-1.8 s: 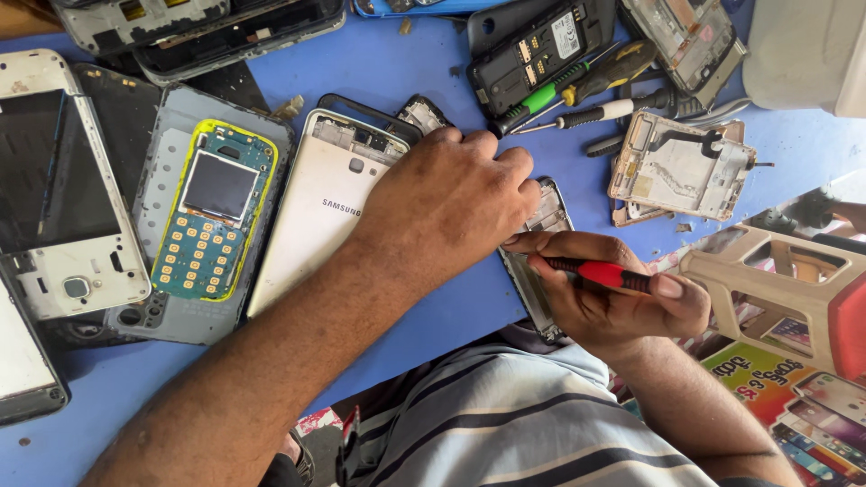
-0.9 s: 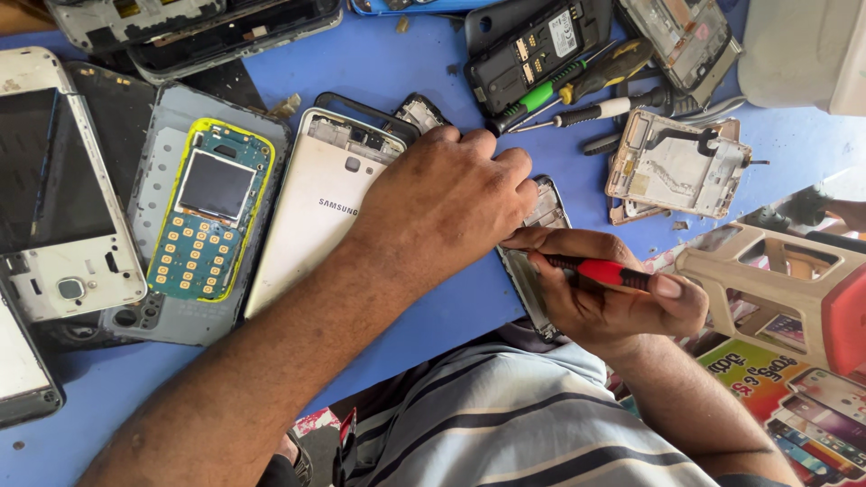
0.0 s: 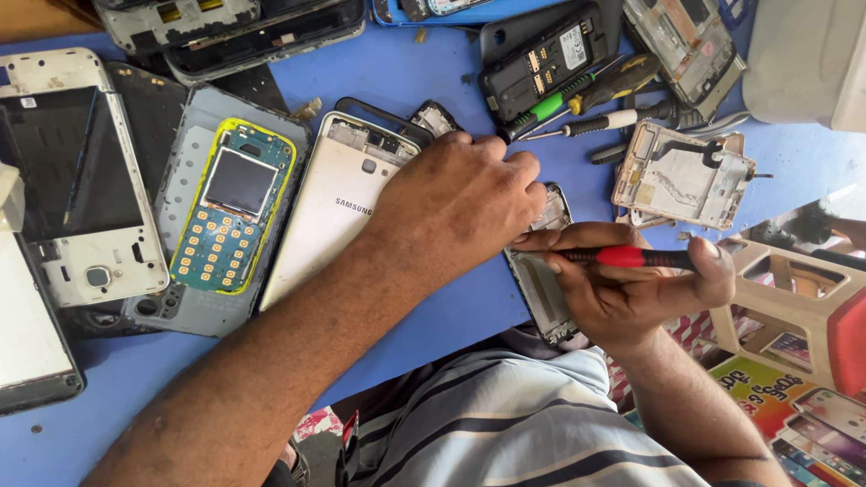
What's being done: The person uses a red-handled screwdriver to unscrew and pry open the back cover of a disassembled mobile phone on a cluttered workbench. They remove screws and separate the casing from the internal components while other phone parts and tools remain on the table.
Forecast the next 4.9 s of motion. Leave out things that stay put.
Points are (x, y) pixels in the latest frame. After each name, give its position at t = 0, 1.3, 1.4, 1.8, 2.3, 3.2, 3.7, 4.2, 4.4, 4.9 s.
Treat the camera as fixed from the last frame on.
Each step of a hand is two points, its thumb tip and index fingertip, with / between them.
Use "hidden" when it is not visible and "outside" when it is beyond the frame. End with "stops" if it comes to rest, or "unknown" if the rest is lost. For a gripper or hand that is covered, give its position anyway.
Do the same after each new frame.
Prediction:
right hand: (552, 252)/(649, 242) (538, 251)/(622, 257) (540, 250)/(619, 254) (536, 245)/(620, 269) (544, 245)/(636, 266) (551, 243)/(666, 209) (549, 243)/(667, 210) (547, 248)/(655, 222) (547, 250)/(646, 234) (552, 243)/(659, 232)

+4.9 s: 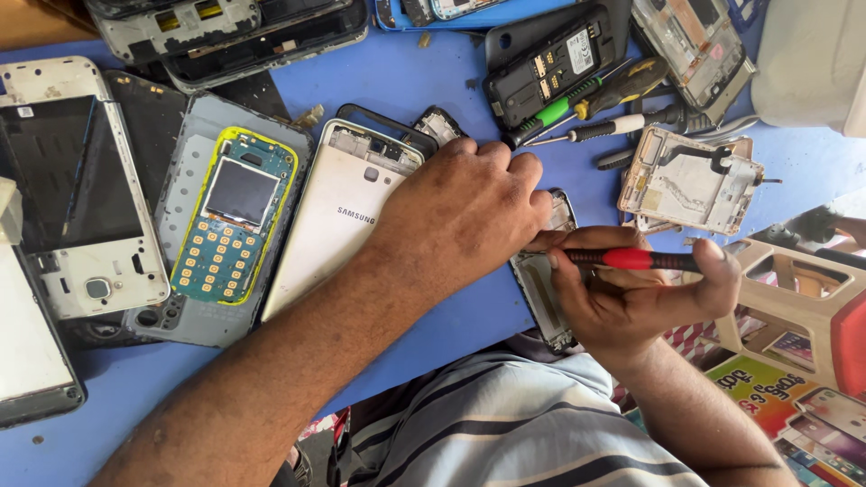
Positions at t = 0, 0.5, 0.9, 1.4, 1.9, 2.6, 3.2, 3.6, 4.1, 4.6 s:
right hand: (561, 251)/(674, 246) (552, 253)/(654, 257) (552, 254)/(653, 264) (555, 253)/(666, 263) (574, 248)/(698, 233) (562, 250)/(678, 249) (555, 250)/(659, 270) (556, 248)/(654, 274) (555, 247)/(650, 273) (561, 245)/(641, 270)

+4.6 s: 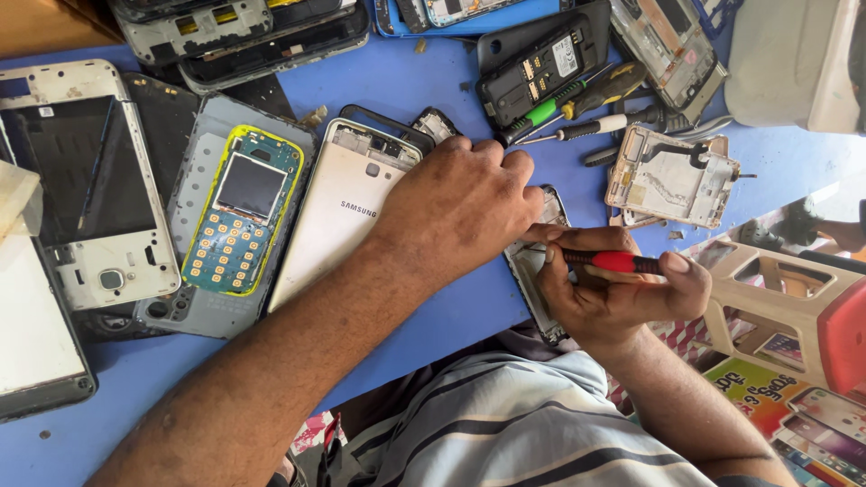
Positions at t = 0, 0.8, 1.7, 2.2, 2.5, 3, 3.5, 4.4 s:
red-handled screwdriver: (612, 261) (623, 249) (620, 256) (624, 246) (624, 240) (626, 218) (679, 219) (680, 211)
opened grey phone chassis: (539, 265) (542, 267) (542, 268) (543, 266) (542, 266) (549, 268) (566, 281) (585, 291)
left hand: (501, 207)/(497, 203) (502, 210)/(499, 202) (502, 208)/(499, 203) (504, 208)/(499, 203) (504, 208)/(499, 203) (506, 204)/(500, 204) (544, 223)/(524, 202) (533, 274)/(525, 270)
right hand: (551, 242)/(625, 258) (558, 242)/(675, 228) (556, 246)/(665, 245) (564, 239)/(670, 221) (563, 238)/(674, 215) (568, 233)/(684, 187) (615, 226)/(754, 188) (620, 220)/(761, 175)

